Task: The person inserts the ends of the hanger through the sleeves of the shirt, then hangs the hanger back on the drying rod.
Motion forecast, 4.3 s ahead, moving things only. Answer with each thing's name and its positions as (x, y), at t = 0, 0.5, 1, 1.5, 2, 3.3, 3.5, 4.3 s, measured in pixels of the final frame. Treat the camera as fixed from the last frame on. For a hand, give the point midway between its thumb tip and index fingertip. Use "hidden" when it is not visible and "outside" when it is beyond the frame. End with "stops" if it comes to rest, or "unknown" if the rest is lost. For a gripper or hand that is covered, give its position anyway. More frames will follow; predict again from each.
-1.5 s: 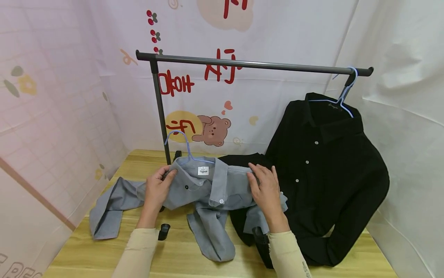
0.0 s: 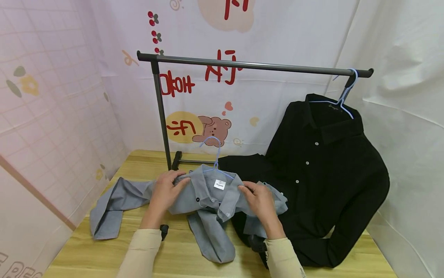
gray button-up shirt: (207, 204) (208, 203) (209, 199) (211, 191) (219, 184) (228, 178) stops
light blue hanger: (216, 164) (234, 163) (240, 161) (256, 157) (267, 155) (284, 155) stops
left hand: (187, 177) (169, 173) (161, 175) (145, 173) (118, 182) (132, 166) (147, 169) (198, 185)
right hand: (240, 187) (253, 190) (258, 187) (268, 185) (274, 185) (283, 187) stops

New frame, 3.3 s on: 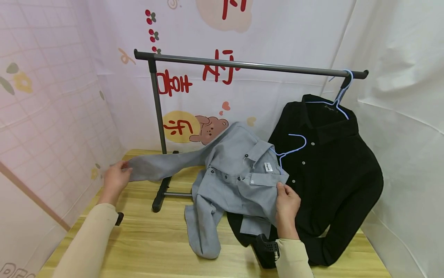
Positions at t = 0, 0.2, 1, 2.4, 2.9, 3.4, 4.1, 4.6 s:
gray button-up shirt: (225, 178) (225, 178) (226, 178) (211, 185) stops
light blue hanger: (281, 155) (282, 156) (281, 156) (289, 159) (289, 160) stops
left hand: (128, 165) (143, 168) (195, 185) (103, 182) (114, 191) (131, 235) (98, 196) (115, 214)
right hand: (279, 187) (279, 188) (279, 190) (283, 189) (284, 191) (285, 190) (287, 194) (287, 194)

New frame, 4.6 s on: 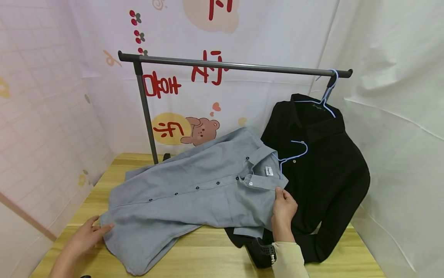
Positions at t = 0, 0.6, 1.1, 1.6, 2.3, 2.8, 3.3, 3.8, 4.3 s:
light blue hanger: (282, 161) (282, 160) (283, 159) (284, 157) (279, 156) stops
left hand: (103, 221) (115, 253) (91, 210) unknown
right hand: (278, 194) (278, 193) (280, 193) (278, 189) (273, 186) stops

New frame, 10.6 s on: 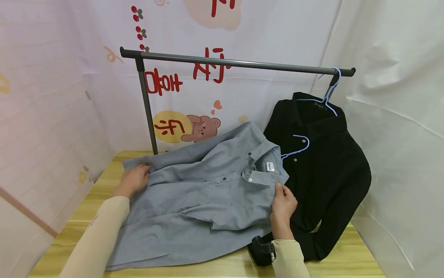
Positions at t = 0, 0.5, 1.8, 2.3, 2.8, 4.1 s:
gray button-up shirt: (205, 194) (205, 193) (188, 197) (184, 185) (179, 169) (176, 181)
light blue hanger: (284, 156) (283, 153) (222, 124) (202, 101) (187, 72) (174, 85)
left hand: (149, 170) (151, 146) (152, 138) stops
right hand: (278, 189) (276, 187) (228, 164) (215, 137) (199, 109) (203, 123)

